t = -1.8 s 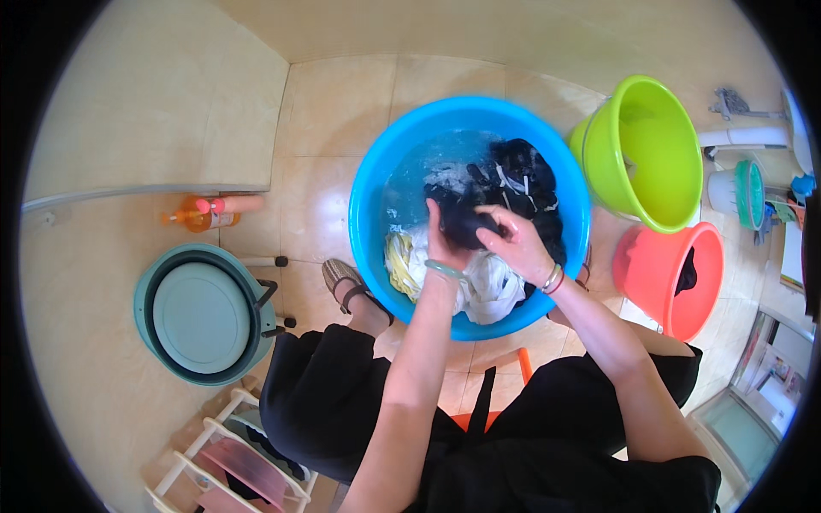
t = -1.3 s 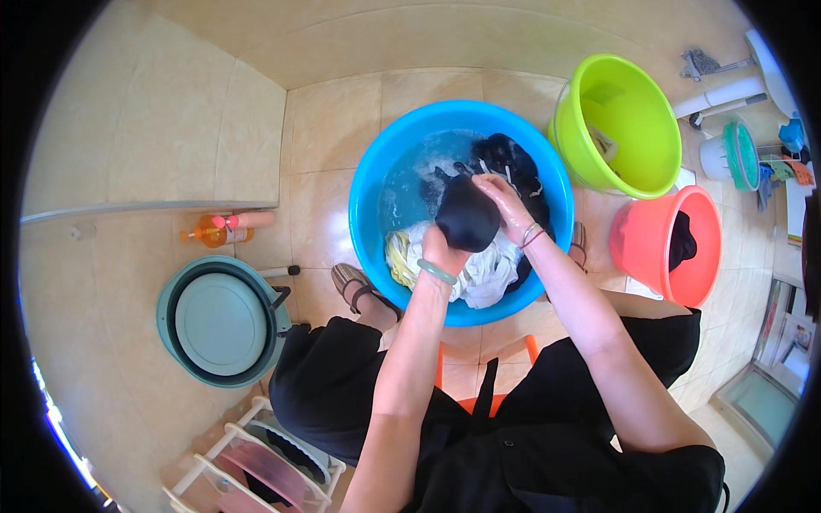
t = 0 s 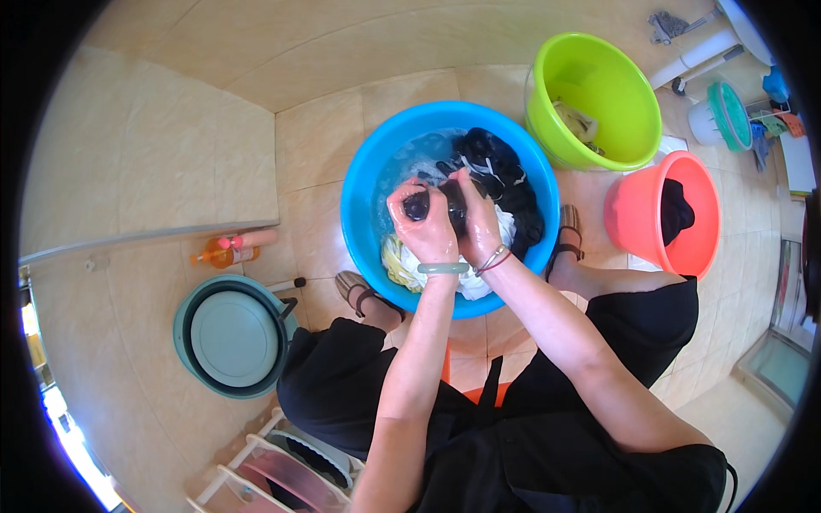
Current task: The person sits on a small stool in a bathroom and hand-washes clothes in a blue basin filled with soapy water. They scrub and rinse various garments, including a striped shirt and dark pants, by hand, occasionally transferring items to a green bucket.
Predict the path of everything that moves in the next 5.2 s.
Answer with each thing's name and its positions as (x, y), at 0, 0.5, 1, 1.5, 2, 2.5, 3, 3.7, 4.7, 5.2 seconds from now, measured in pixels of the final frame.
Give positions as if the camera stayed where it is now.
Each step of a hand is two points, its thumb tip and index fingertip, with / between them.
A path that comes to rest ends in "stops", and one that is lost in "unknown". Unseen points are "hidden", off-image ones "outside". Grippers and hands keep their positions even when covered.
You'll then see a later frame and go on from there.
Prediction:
small black garment: (434, 205) (443, 207) (459, 225) (440, 189) (552, 104) (577, 126) stops
white shirt with colorful print: (477, 267) (477, 267) (477, 267) (477, 267) (477, 267) (477, 267) (476, 257) (447, 189) (408, 179) (414, 195)
left hand: (434, 188)/(418, 187) (467, 219)/(479, 217) (477, 256)/(484, 255) (417, 169)/(410, 164) (562, 94)/(531, 80) (531, 107)/(532, 105) (442, 260)/(431, 235) (403, 219)/(403, 202) (414, 215)/(392, 193) (387, 192)/(399, 187)
right hand: (466, 172)/(451, 177) (447, 167)/(440, 188) (431, 209)/(418, 215) (472, 143)/(457, 155) (595, 121)/(570, 113) (583, 137)/(568, 132) (478, 257)/(480, 247) (503, 127)/(502, 129) (418, 205)/(406, 176) (411, 179)/(408, 173)

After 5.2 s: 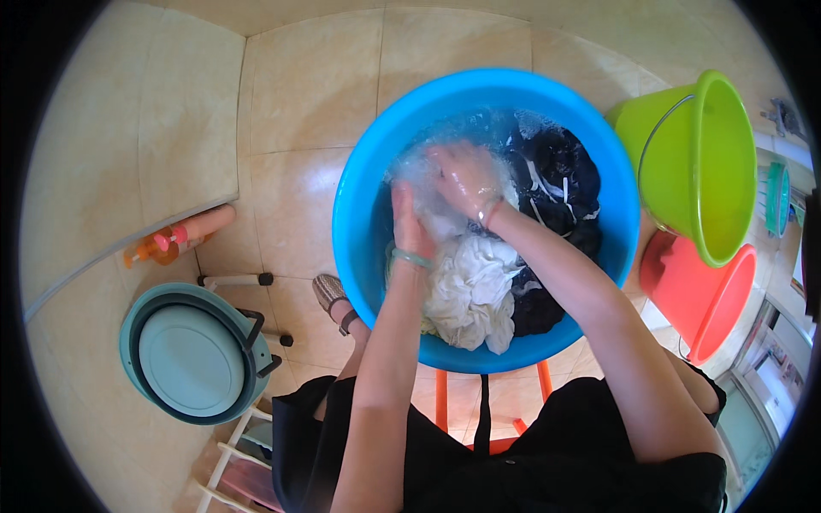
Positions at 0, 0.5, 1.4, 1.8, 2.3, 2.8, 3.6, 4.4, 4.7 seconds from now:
white shirt with colorful print: (443, 205) (465, 249) (484, 281) (444, 245) (451, 211) (460, 246) (425, 207) (481, 245) (477, 267)
left hand: (394, 183)/(410, 172) (435, 220)/(461, 212) (451, 276)/(448, 248) (333, 255)/(356, 220) (425, 202)/(409, 179) (397, 198)/(432, 176) (378, 208)/(377, 192) (415, 208)/(441, 208) (427, 231)/(440, 242)
right hand: (432, 169)/(429, 158) (418, 331)/(405, 312) (498, 250)/(466, 175) (507, 213)/(506, 184) (446, 169)/(449, 151) (415, 340)/(424, 320) (441, 172)/(445, 159) (407, 296)/(432, 291) (462, 205)/(470, 213)

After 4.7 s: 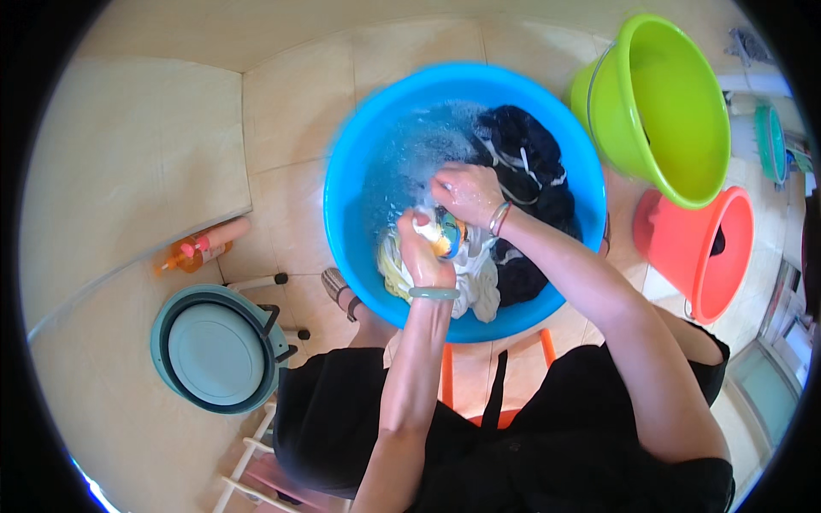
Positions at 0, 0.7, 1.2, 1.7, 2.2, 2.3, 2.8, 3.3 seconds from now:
white shirt with colorful print: (446, 233) (440, 238) (437, 235) (429, 212) (418, 216) (427, 211) (444, 246) (425, 195)
left hand: (407, 211)/(418, 218) (416, 282)/(384, 265) (373, 230)/(378, 218) (409, 200)/(377, 179) (375, 183)/(395, 170) (387, 175)/(407, 158) (421, 221)/(430, 210) (415, 201)/(386, 185)
right hand: (432, 184)/(442, 192) (461, 204)/(458, 214) (475, 234)/(464, 180) (418, 173)/(412, 143) (406, 221)/(401, 214) (407, 273)/(412, 266) (416, 233)/(423, 231) (424, 163)/(418, 134)

